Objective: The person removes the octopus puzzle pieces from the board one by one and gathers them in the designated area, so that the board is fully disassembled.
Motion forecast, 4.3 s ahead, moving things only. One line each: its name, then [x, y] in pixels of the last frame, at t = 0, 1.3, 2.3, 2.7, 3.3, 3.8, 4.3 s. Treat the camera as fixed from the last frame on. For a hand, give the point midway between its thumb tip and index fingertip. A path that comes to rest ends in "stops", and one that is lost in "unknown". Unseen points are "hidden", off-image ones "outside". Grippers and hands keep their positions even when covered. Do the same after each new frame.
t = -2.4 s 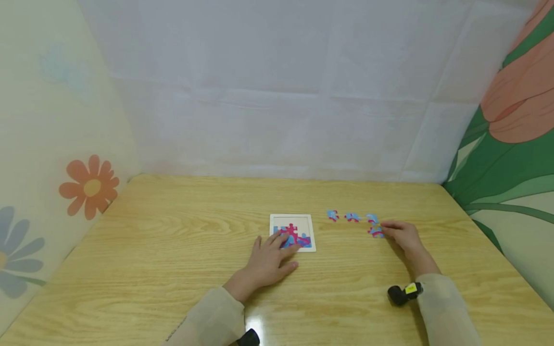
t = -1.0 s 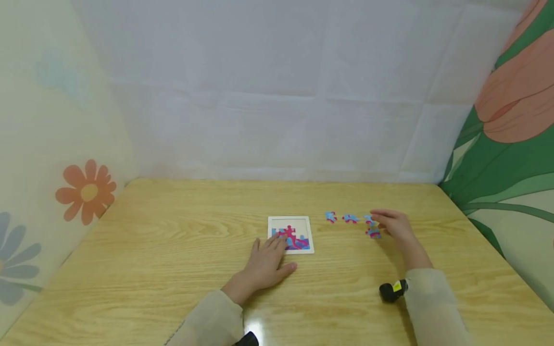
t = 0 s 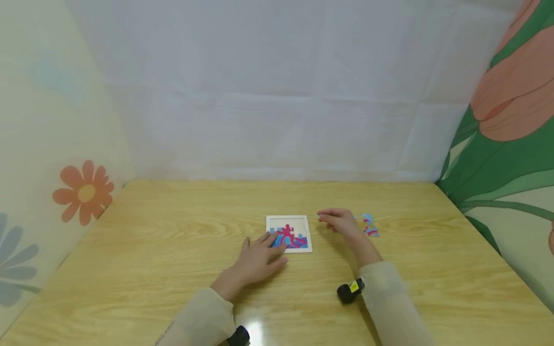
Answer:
right hand: [301, 214] [278, 228] stops

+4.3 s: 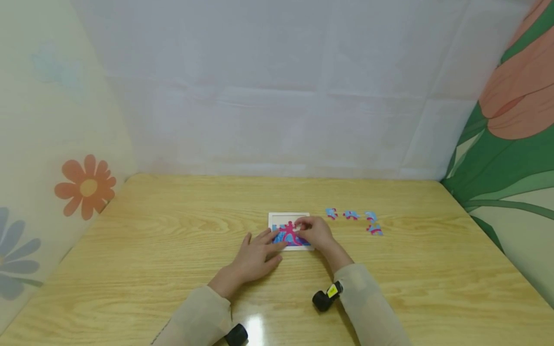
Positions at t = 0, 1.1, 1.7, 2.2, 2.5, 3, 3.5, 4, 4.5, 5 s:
pink octopus body puzzle piece: [290, 229] [291, 228] [292, 227] [292, 226] [291, 226] [293, 225] [297, 223] [304, 222] [314, 220] [330, 219]
right hand: [278, 228] [278, 224] [278, 223] [279, 222] [279, 221] [280, 220] [285, 218] [290, 217] [300, 215] [316, 215]

